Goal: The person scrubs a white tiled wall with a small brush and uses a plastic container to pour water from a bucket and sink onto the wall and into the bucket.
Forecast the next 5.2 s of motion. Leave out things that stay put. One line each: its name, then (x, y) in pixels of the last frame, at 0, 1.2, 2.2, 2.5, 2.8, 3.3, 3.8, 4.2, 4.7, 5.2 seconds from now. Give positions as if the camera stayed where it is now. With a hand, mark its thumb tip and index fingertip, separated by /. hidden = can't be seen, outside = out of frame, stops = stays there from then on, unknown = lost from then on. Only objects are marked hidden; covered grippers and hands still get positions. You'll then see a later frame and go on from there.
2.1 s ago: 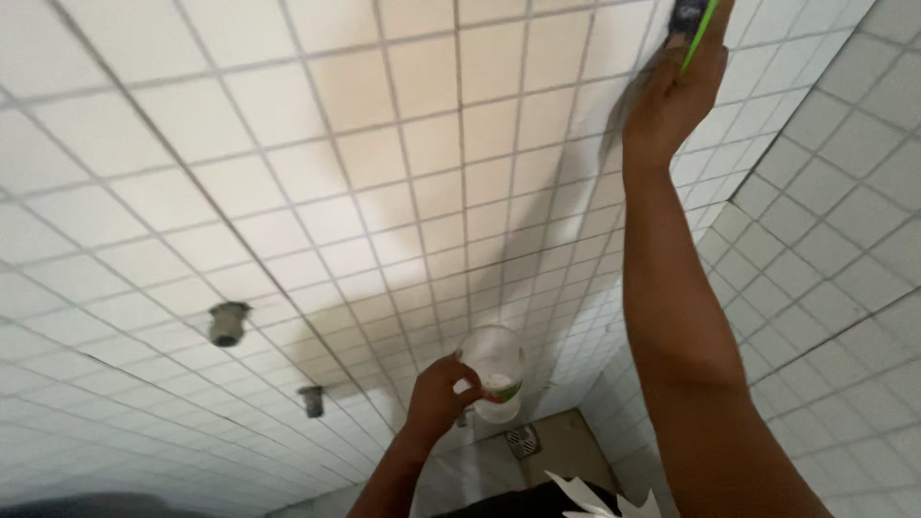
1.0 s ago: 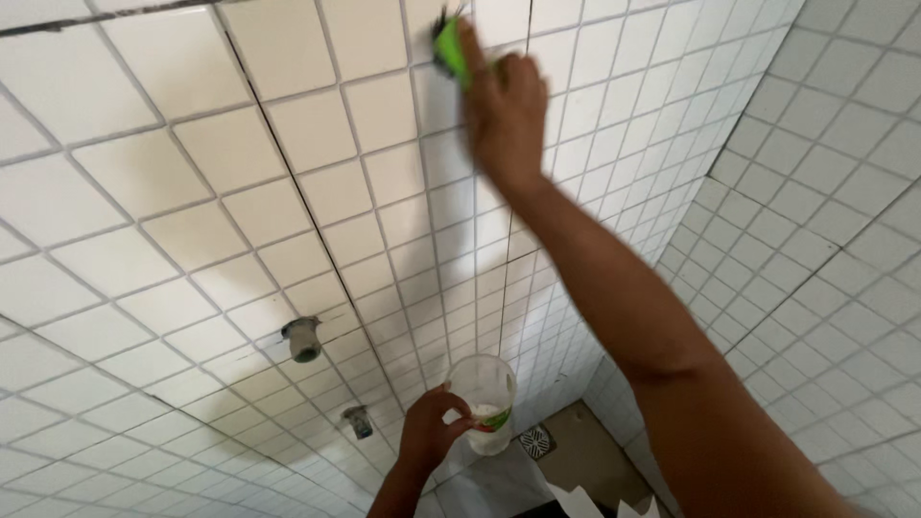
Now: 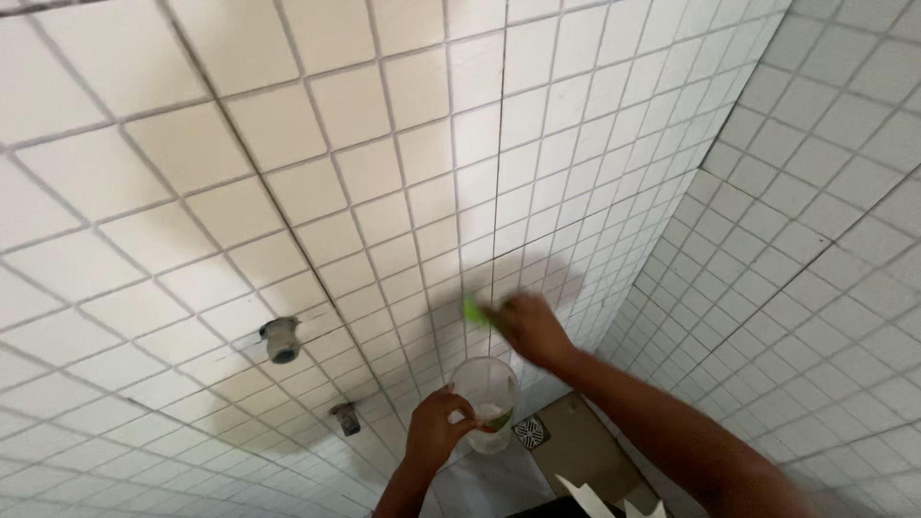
green scrub brush with black bristles: (479, 311) (633, 199) (476, 128) (514, 105) (558, 220) (626, 199) (665, 198) (667, 214) (644, 244) (648, 260)
clear plastic container with label: (485, 401) (514, 388) (470, 394) (476, 397) (464, 409) (479, 403) (521, 385) (554, 365) (554, 368) (542, 376)
left hand: (481, 422)/(469, 418) (506, 410)/(499, 407) (463, 421)/(453, 413) (467, 425)/(455, 416) (456, 441)/(446, 437) (472, 433)/(460, 431) (510, 414)/(502, 408) (542, 390)/(535, 387) (545, 392)/(537, 388) (534, 403)/(526, 397)
right hand: (490, 320)/(480, 308) (602, 206)/(625, 193) (511, 148)/(513, 116) (511, 131)/(522, 108) (533, 229)/(546, 214) (598, 209)/(614, 200) (636, 206)/(650, 201) (649, 217)/(662, 217) (647, 236)/(653, 242) (650, 247)/(650, 256)

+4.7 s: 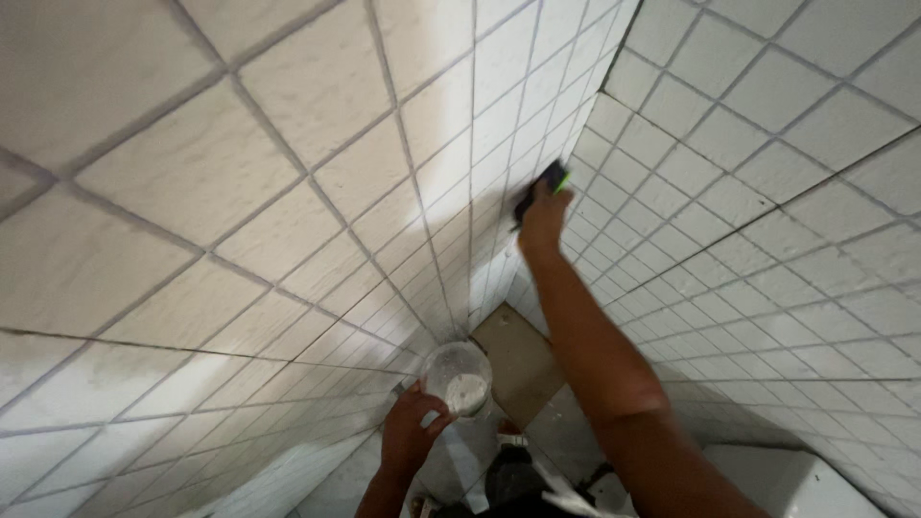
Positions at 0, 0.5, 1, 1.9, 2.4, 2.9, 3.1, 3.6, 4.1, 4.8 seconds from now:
green scrub brush with black bristles: (547, 186) (554, 200) (534, 192) (455, 250) (433, 259) (417, 249) (290, 337) (268, 296) (328, 202) outside
clear plastic container with label: (458, 380) (444, 400) (413, 426) (395, 440) (359, 479) outside (325, 517) outside outside outside
left hand: (451, 416)/(441, 414) (438, 438)/(428, 435) (405, 464)/(397, 462) (389, 484)/(381, 482) outside outside outside outside outside outside
right hand: (548, 176)/(558, 178) (555, 185)/(557, 192) (526, 199)/(535, 202) (462, 255)/(487, 235) (426, 269)/(447, 255) (399, 276)/(403, 272) (313, 337)/(322, 318) (282, 306)/(276, 293) (299, 239)/(314, 205) outside

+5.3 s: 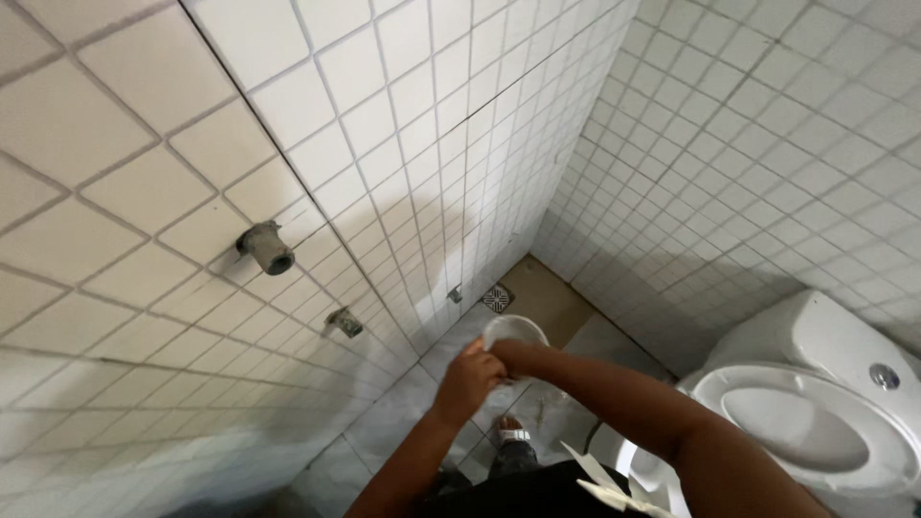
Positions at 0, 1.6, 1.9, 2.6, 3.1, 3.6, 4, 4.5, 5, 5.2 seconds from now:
green scrub brush with black bristles: hidden (635, 263) (521, 207) (433, 206) (463, 182) (467, 204) (564, 110) (583, 126) (550, 183) (526, 210)
clear plastic container with label: (515, 345) (498, 222) (444, 298) (401, 373) (422, 332) (472, 290) (501, 249) (519, 239) (498, 249) (496, 255)
left hand: (501, 380)/(500, 374) (478, 175)/(479, 177) (447, 310)/(440, 311) (397, 382)/(392, 380) (423, 354)/(417, 353) (469, 303)/(463, 306) (499, 266)/(493, 265) (514, 257)/(509, 255) (494, 267)/(491, 268) (493, 271)/(489, 272)
right hand: (489, 375)/(483, 370) (627, 266)/(638, 257) (515, 209)/(521, 203) (455, 207)/(468, 192) (460, 202)/(474, 185) (492, 195)/(496, 190) (567, 118)/(586, 106) (580, 125)/(594, 128) (539, 187)/(544, 188) (518, 214)/(523, 215)

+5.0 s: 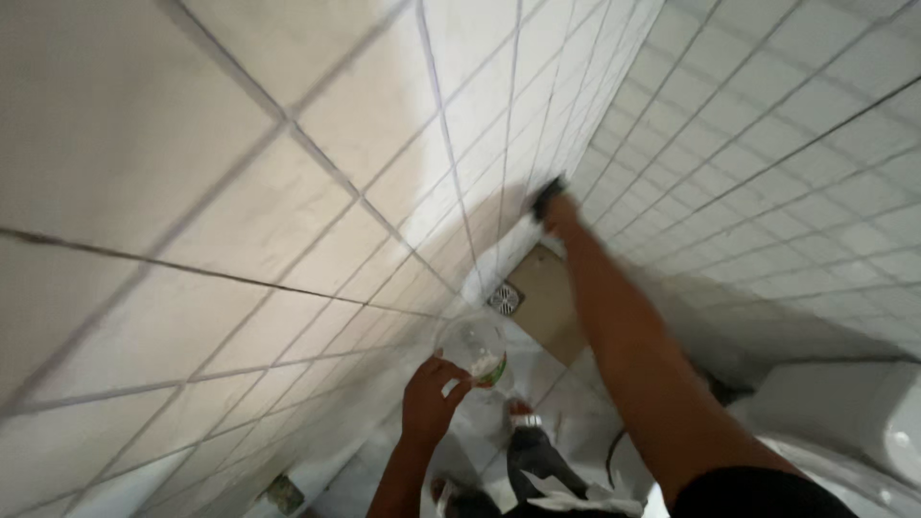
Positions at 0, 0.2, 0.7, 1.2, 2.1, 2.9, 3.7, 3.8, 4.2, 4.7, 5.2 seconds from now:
green scrub brush with black bristles: (548, 197) (520, 231) (561, 187) (606, 103) (719, 65) (672, 145) (727, 164) (732, 101) (648, 199) (778, 387) outside
clear plastic container with label: (473, 353) (473, 354) (490, 350) (500, 345) (557, 351) (583, 308) (602, 303) (603, 300) (582, 296) (627, 388) outside
left hand: (469, 381)/(465, 381) (469, 381)/(465, 380) (485, 375)/(479, 372) (494, 374)/(488, 370) (544, 375)/(539, 370) (569, 330)/(565, 325) (589, 327)/(582, 319) (590, 325)/(583, 318) (569, 323)/(563, 317) (603, 412)/(597, 406) outside
right hand: (534, 205)/(541, 203) (511, 239)/(517, 236) (550, 186)/(559, 182) (599, 112)/(621, 97) (729, 96)/(707, 67) (662, 157)/(658, 144) (735, 178)/(711, 160) (746, 122)/(723, 101) (656, 211)/(643, 198) (765, 402)/(792, 388) outside

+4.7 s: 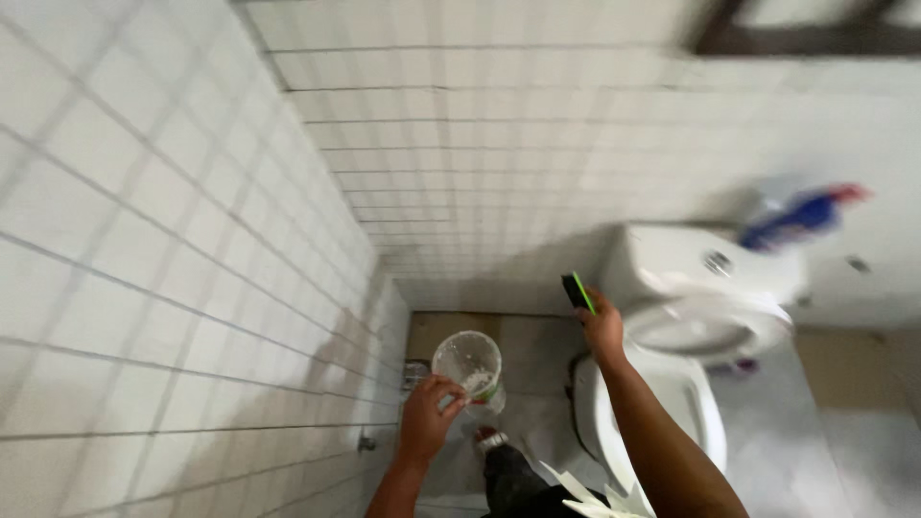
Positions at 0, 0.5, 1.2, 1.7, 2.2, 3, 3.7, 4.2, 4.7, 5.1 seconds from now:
green scrub brush with black bristles: (578, 295) outside outside outside outside outside outside outside outside outside
clear plastic container with label: (469, 368) outside outside outside outside outside outside outside outside outside
left hand: (466, 398)/(459, 398) outside outside outside outside outside outside outside outside outside
right hand: (579, 311)/(586, 289) outside outside outside outside outside outside outside outside outside

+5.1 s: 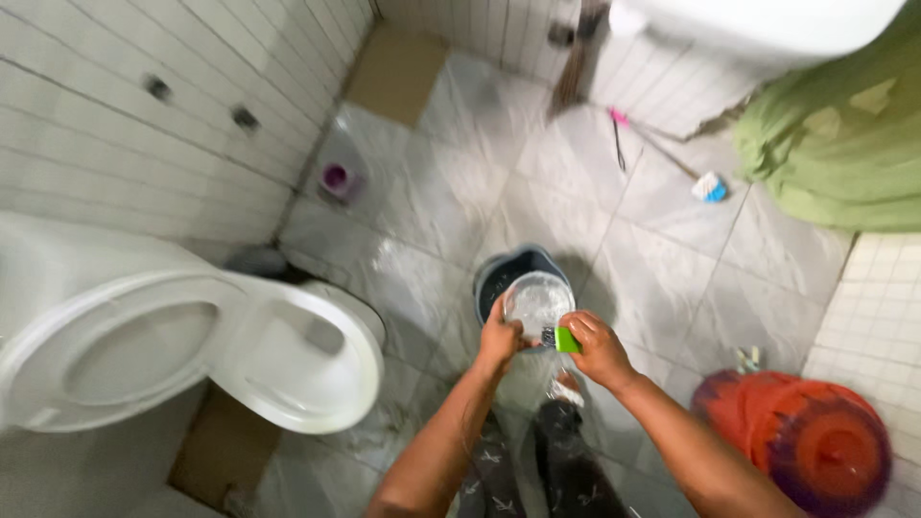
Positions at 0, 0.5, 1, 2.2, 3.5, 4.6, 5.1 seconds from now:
green scrub brush with black bristles: (561, 338) (812, 31) outside outside outside hidden hidden
clear plastic container with label: (538, 307) (533, 274) (744, 130) outside outside (309, 356) (229, 317)
green detergent sachet: hidden outside outside outside outside (222, 357) outside
left hand: (521, 328)/(513, 289) (516, 303)/(493, 258) (705, 170)/(670, 110) (717, 20)/(706, 22) outside (223, 369)/(240, 372) (72, 297)/(74, 277)
right hand: (571, 340)/(564, 325) (773, 42)/(782, 21) (788, 186)/(785, 167) outside outside (340, 374)/(348, 355) (265, 347)/(274, 328)

